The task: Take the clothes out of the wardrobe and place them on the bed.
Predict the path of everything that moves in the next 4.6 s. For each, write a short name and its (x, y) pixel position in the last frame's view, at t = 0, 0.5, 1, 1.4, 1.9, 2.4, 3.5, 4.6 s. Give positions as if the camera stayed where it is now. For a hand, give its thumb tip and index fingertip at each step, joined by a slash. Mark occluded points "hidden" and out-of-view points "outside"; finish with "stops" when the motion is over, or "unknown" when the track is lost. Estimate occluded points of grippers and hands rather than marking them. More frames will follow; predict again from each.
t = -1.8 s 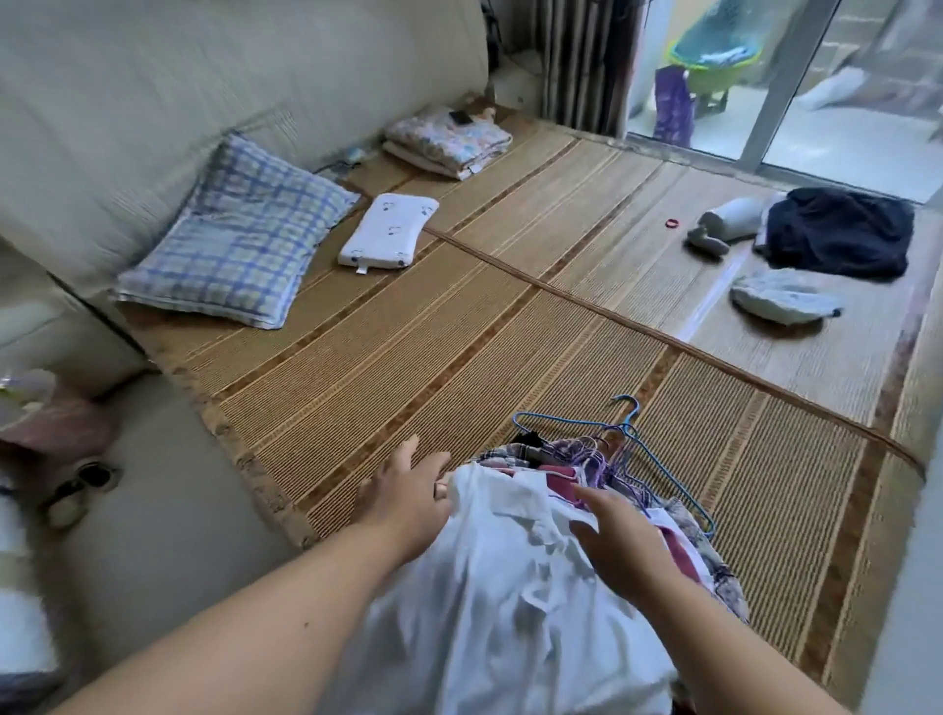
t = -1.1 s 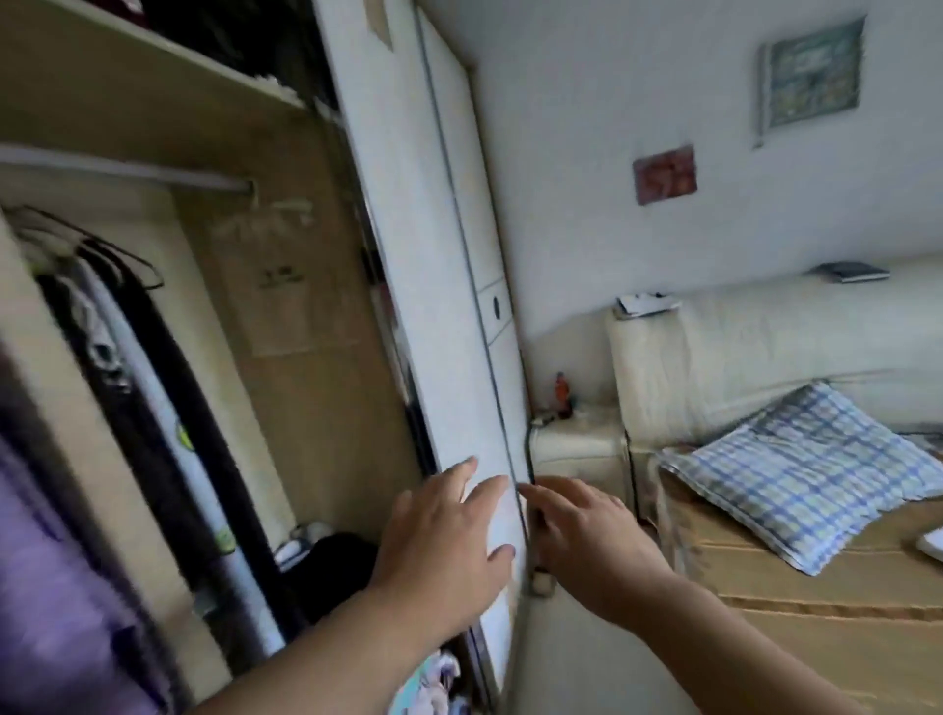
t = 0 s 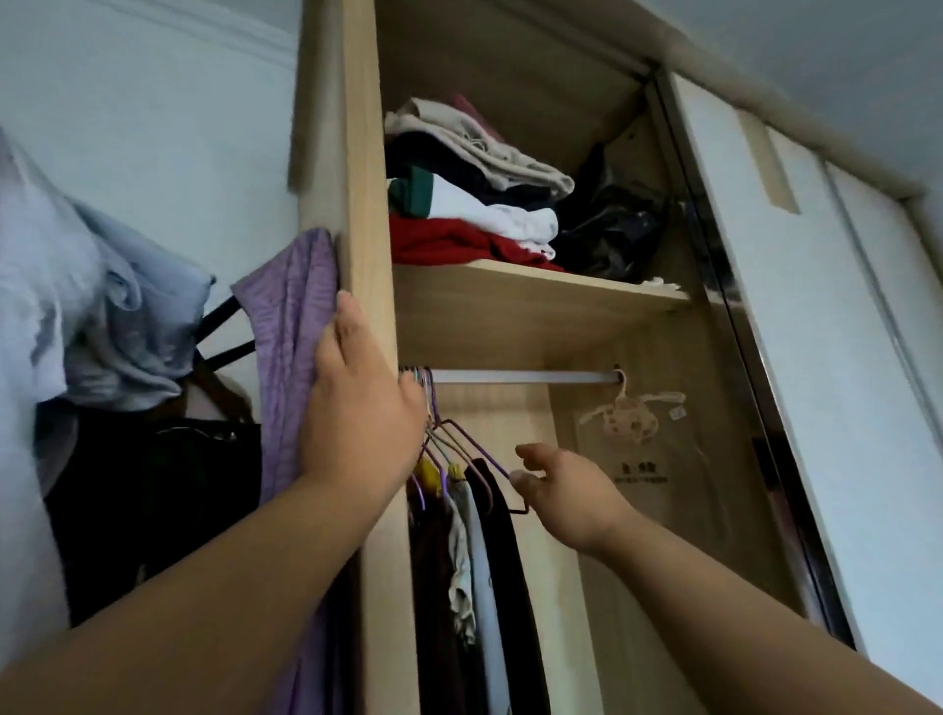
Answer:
red-trimmed printed camisole on purple hanger: hidden (521, 541) (551, 589) (657, 650) outside hidden hidden hidden
left hand: (407, 362)/(339, 279) (393, 389)/(342, 297) (399, 385)/(341, 297) (413, 444)/(372, 355) (668, 611)/(654, 543) outside unknown
right hand: (509, 467)/(513, 439) (509, 459)/(502, 465) (558, 412)/(545, 417) (689, 436)/(679, 451) outside unknown

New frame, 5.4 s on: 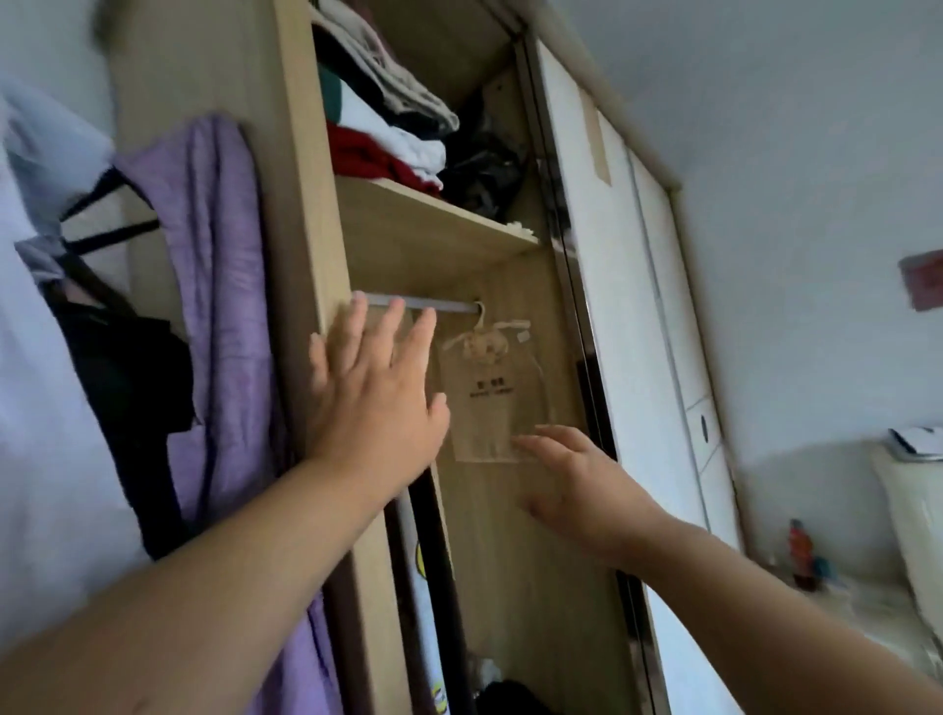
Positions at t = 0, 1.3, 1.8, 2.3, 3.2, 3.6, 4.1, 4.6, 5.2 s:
black shorts on pale hanger: (439, 590) (407, 453) (432, 422) (587, 456) outside hidden hidden hidden hidden
white tank top on pink hanger: hidden hidden hidden (560, 499) outside hidden outside hidden hidden
left hand: (438, 390)/(424, 302) (352, 330)/(297, 236) (338, 329)/(297, 230) (488, 359)/(460, 291) (692, 674)/(699, 665) outside unknown
right hand: (513, 496)/(504, 429) (390, 367)/(392, 383) (436, 318)/(428, 333) (616, 347)/(613, 363) outside unknown

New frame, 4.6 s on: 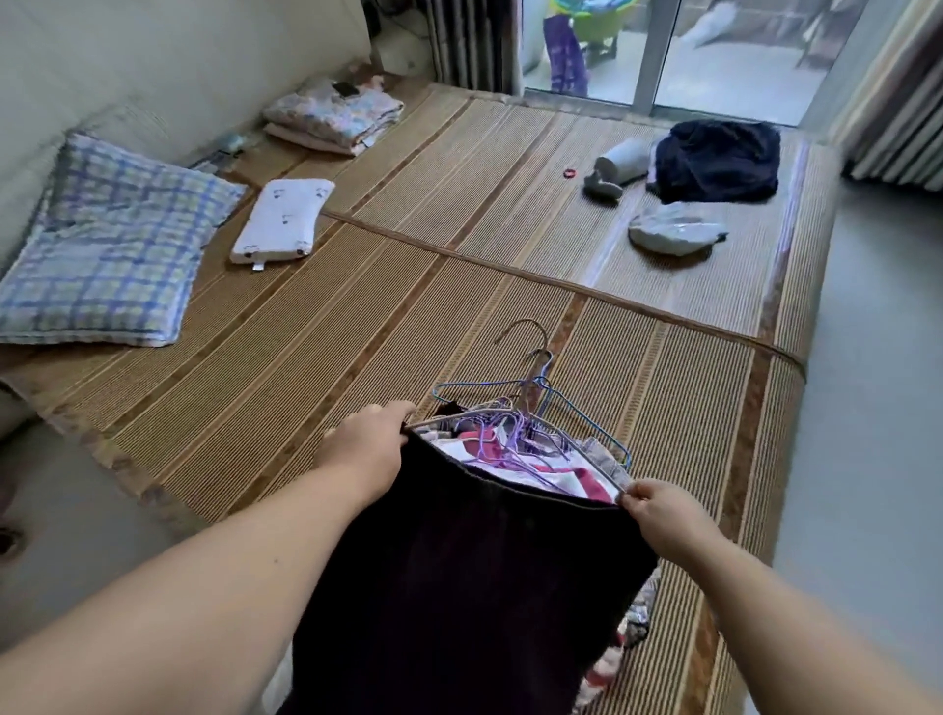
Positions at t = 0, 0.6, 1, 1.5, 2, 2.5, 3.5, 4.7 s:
black shorts on pale hanger: (464, 597) (499, 522) stops
left hand: (401, 427)/(411, 397) (367, 490)/(359, 429) outside unknown
right hand: (620, 495)/(613, 504) (426, 488)/(417, 433) outside unknown

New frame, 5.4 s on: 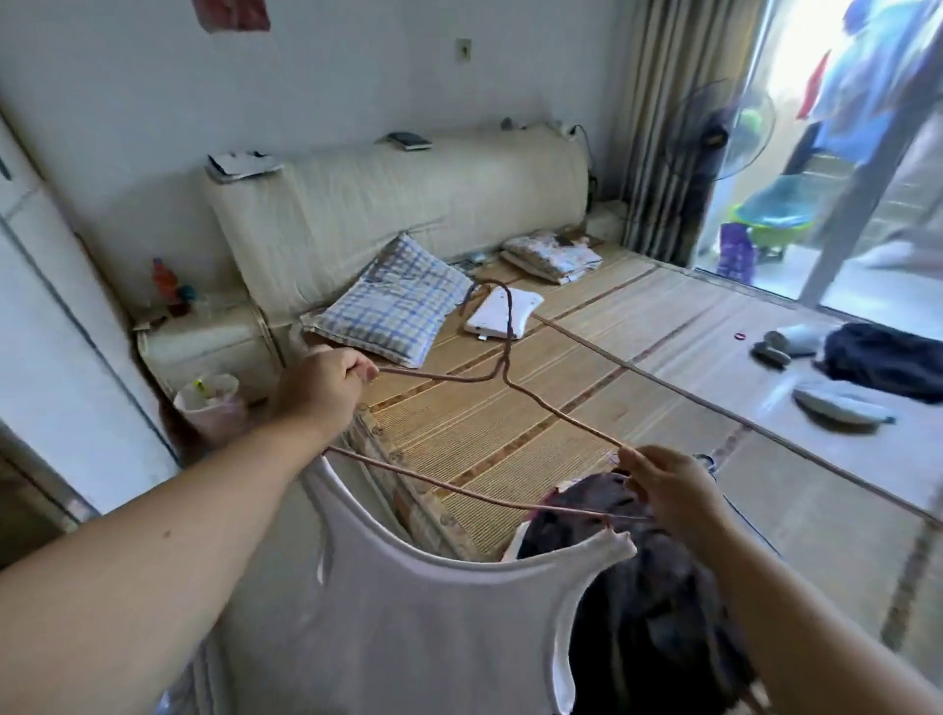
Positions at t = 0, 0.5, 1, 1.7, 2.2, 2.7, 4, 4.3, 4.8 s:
white tank top on pink hanger: hidden (647, 604) (650, 601) (587, 586) stops
left hand: (370, 364)/(373, 369) (630, 411)/(644, 421) (646, 444)/(636, 425) (526, 406)/(514, 373) outside unknown
right hand: (616, 454)/(615, 479) (833, 525)/(824, 537) (790, 537)/(790, 548) (529, 413)/(518, 388) (62, 404)/(2, 343) unknown

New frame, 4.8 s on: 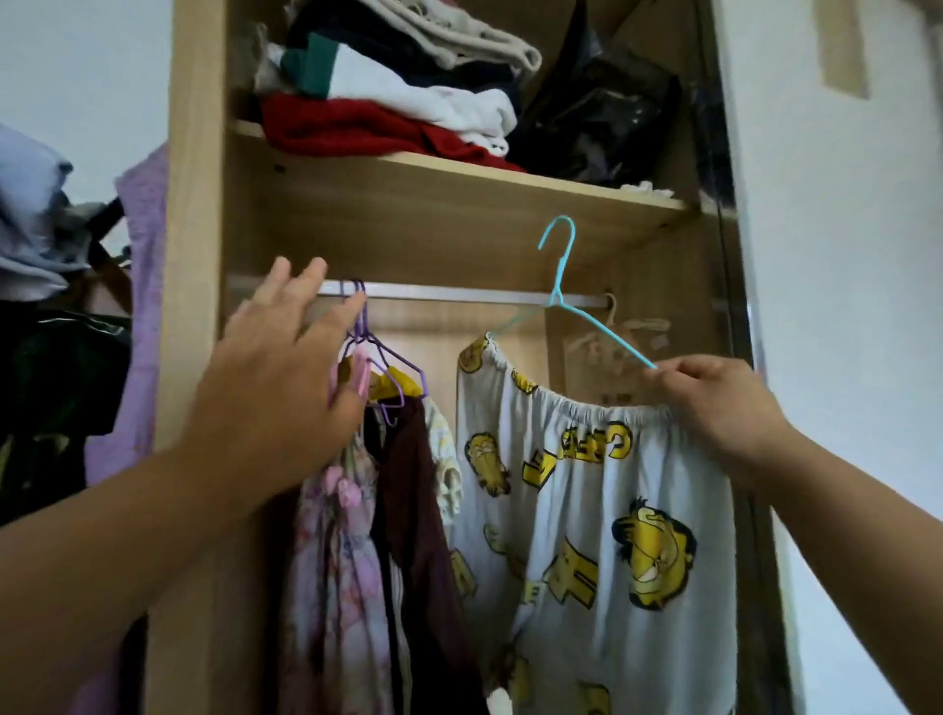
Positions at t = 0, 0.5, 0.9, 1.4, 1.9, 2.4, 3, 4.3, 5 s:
Garfield print pants on teal hanger: (589, 553) outside hidden hidden hidden hidden hidden hidden hidden
left hand: (345, 384)/(347, 302) (563, 524)/(552, 475) outside unknown
right hand: (645, 363)/(637, 380) outside unknown

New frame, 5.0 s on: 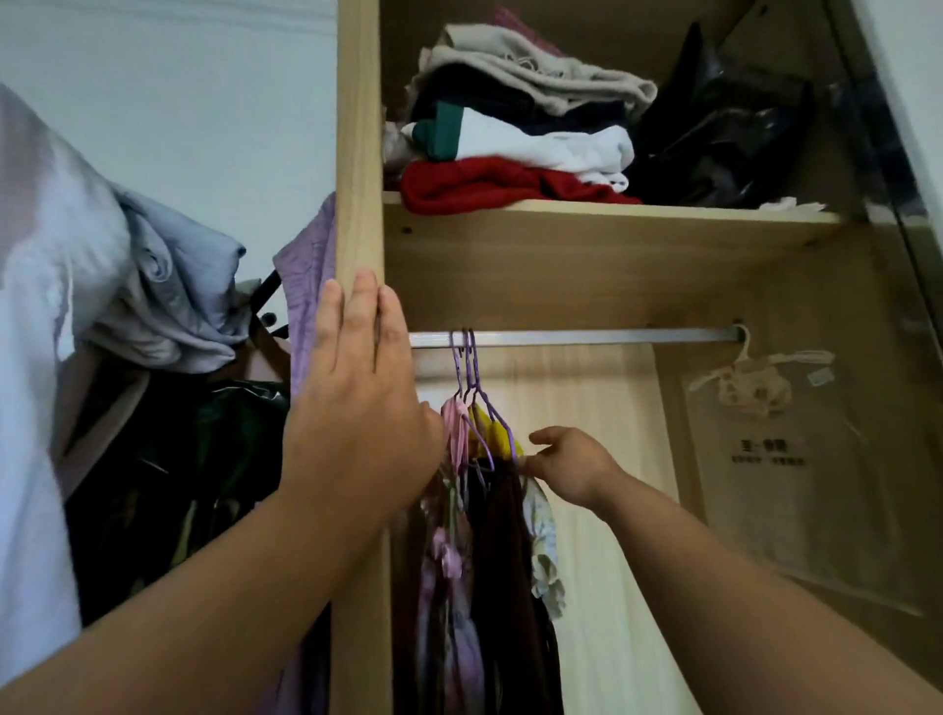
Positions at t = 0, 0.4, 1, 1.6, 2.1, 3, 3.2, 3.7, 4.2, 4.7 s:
floral dress with yellow collar on hanger: (542, 545) (572, 515) (623, 512) outside hidden hidden hidden hidden hidden hidden
left hand: (425, 394)/(369, 299) (427, 398)/(372, 299) (419, 391)/(370, 300) (709, 549)/(687, 466) outside unknown
right hand: (517, 460)/(531, 439) (535, 438)/(538, 449) (627, 408)/(612, 408) outside unknown

